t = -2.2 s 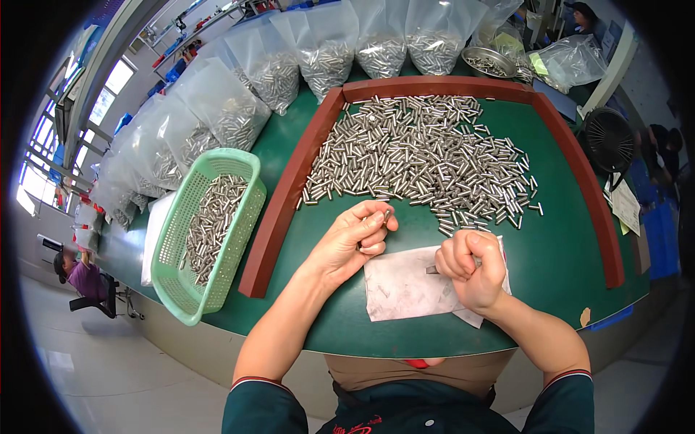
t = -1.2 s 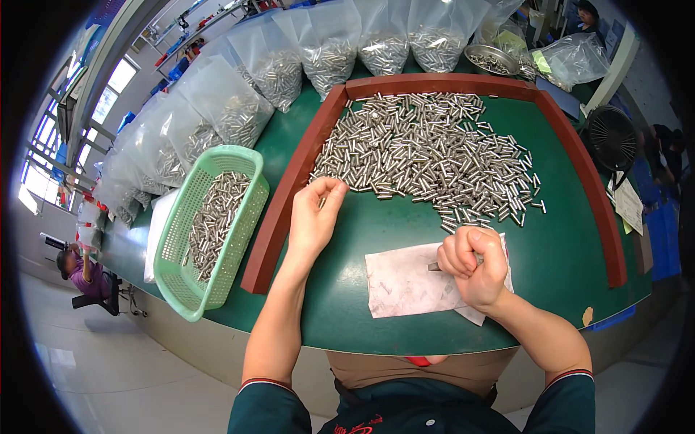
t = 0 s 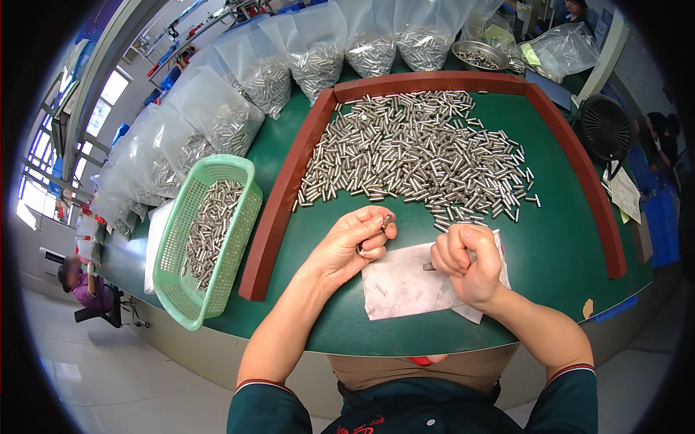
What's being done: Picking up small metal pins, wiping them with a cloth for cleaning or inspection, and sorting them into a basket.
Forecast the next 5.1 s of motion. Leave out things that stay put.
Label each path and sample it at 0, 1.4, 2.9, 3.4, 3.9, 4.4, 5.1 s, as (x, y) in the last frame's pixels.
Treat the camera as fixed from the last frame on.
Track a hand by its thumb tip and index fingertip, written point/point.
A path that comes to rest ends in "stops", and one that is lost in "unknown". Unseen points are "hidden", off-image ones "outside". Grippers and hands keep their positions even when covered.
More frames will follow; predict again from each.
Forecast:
handful of small metal pins: (374, 233) (412, 265) (365, 242) hidden hidden hidden hidden
left hand: (379, 218)/(387, 218) (405, 268)/(396, 265) (374, 214)/(389, 220) (208, 198)/(193, 196) (334, 197)/(322, 199) (331, 203)/(329, 203) (372, 208)/(370, 199)

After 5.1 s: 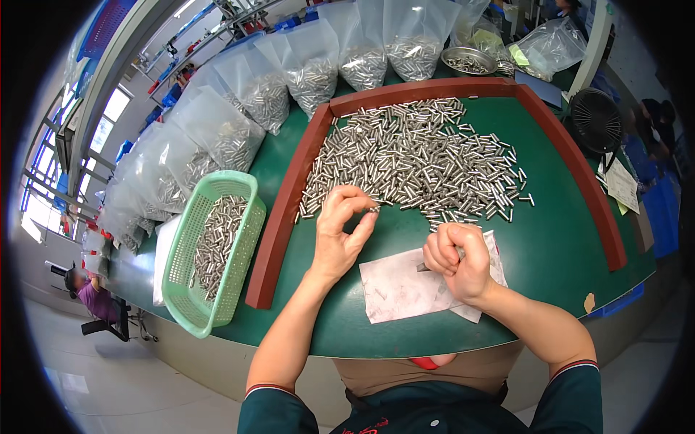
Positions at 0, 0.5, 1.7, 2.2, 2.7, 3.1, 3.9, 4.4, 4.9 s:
pair of small metal pins: (375, 209) (376, 211) (404, 272) (405, 272) (404, 272) (406, 273) (410, 276) (414, 278) hidden
left hand: (369, 216)/(367, 207) (373, 217)/(373, 210) (403, 278)/(398, 271) (404, 276)/(399, 271) (403, 276)/(401, 271) (406, 276)/(404, 270) (406, 282)/(405, 274) stops

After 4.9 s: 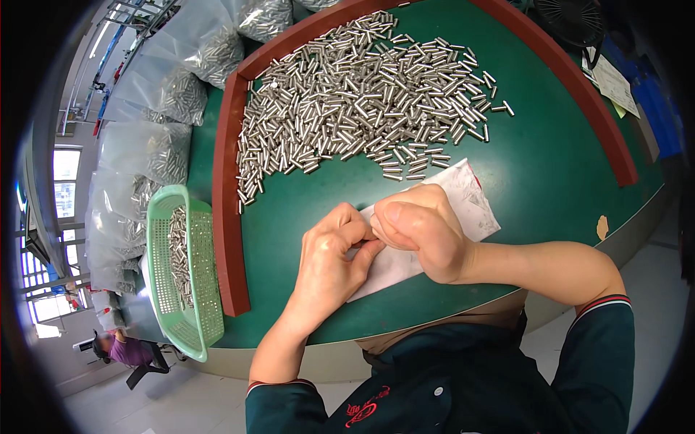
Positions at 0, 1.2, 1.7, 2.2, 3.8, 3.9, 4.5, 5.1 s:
small metal scraping tool: hidden (403, 232) (401, 229) (400, 228) (398, 231) (399, 231) (394, 227) (407, 211)
pair of small metal pins: hidden (355, 212) (340, 197) (336, 198) hidden hidden hidden hidden
left hand: (374, 243)/(370, 238) (353, 220)/(353, 211) (328, 196)/(347, 189) (321, 196)/(348, 192) (382, 245)/(385, 238) (382, 245)/(385, 237) (240, 350)/(243, 351) (265, 392)/(263, 391)
right hand: (389, 215)/(409, 238) (407, 177)/(435, 214) (408, 172)/(437, 210) (413, 170)/(441, 207) (408, 168)/(437, 205) (407, 168)/(437, 205) (407, 162)/(436, 198) (420, 146)/(455, 183)

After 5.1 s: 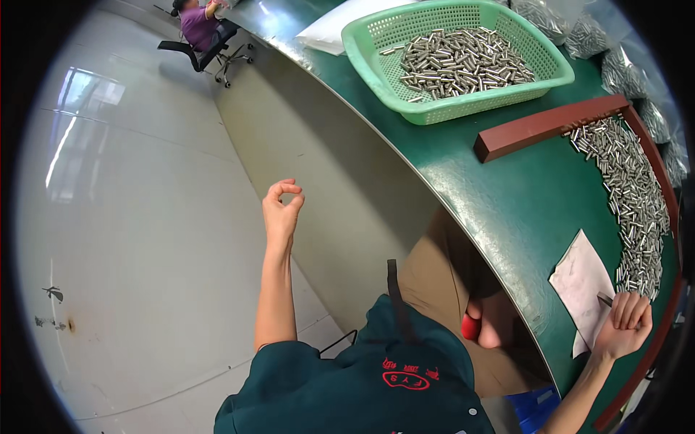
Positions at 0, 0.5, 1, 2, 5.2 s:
small metal scraping tool: (605, 299) (606, 299) (609, 303) (616, 311) hidden
left hand: (298, 193)/(296, 190) (300, 182)/(307, 184) (312, 184)/(315, 184) (604, 207)/(608, 204) (609, 254)/(614, 249)

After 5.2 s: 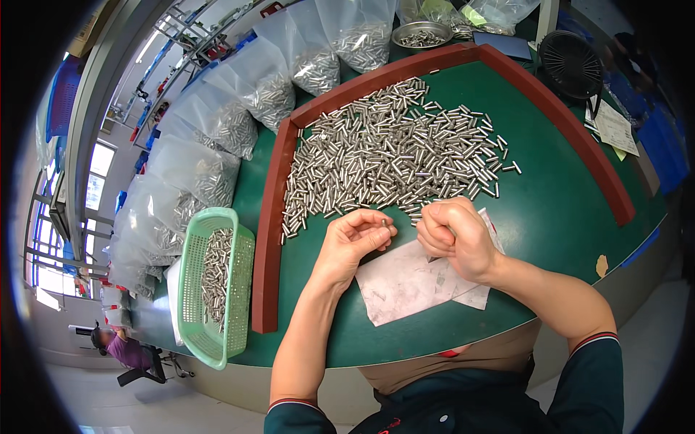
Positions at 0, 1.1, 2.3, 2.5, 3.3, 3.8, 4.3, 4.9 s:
handful of small metal pins: (386, 225) hidden (371, 215) (376, 220) (403, 256) stops
left hand: (385, 234)/(384, 222) (353, 212)/(349, 203) (367, 217)/(372, 211) (376, 223)/(378, 219) (409, 260)/(400, 259) stops

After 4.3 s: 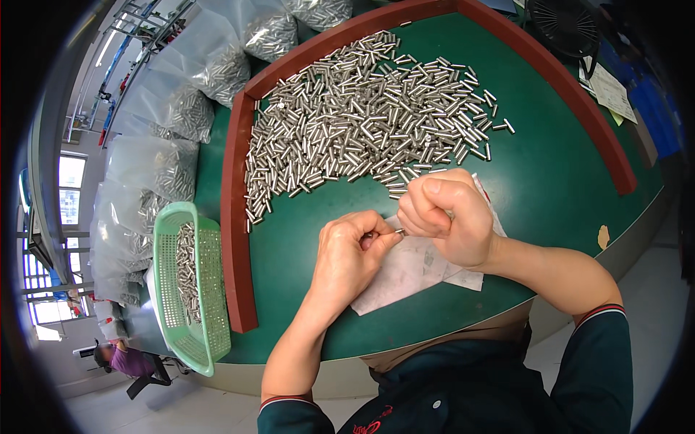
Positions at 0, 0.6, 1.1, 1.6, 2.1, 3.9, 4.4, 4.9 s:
handful of small metal pins: (386, 233) (385, 234) (357, 206) (368, 210) (363, 207) (353, 205) (333, 206) (344, 204)
left hand: (390, 239)/(380, 238) (390, 239)/(380, 238) (358, 212)/(364, 209) (364, 214)/(366, 205) (356, 204)/(370, 200) (348, 203)/(356, 196) (316, 184)/(337, 192) (317, 188)/(309, 183)

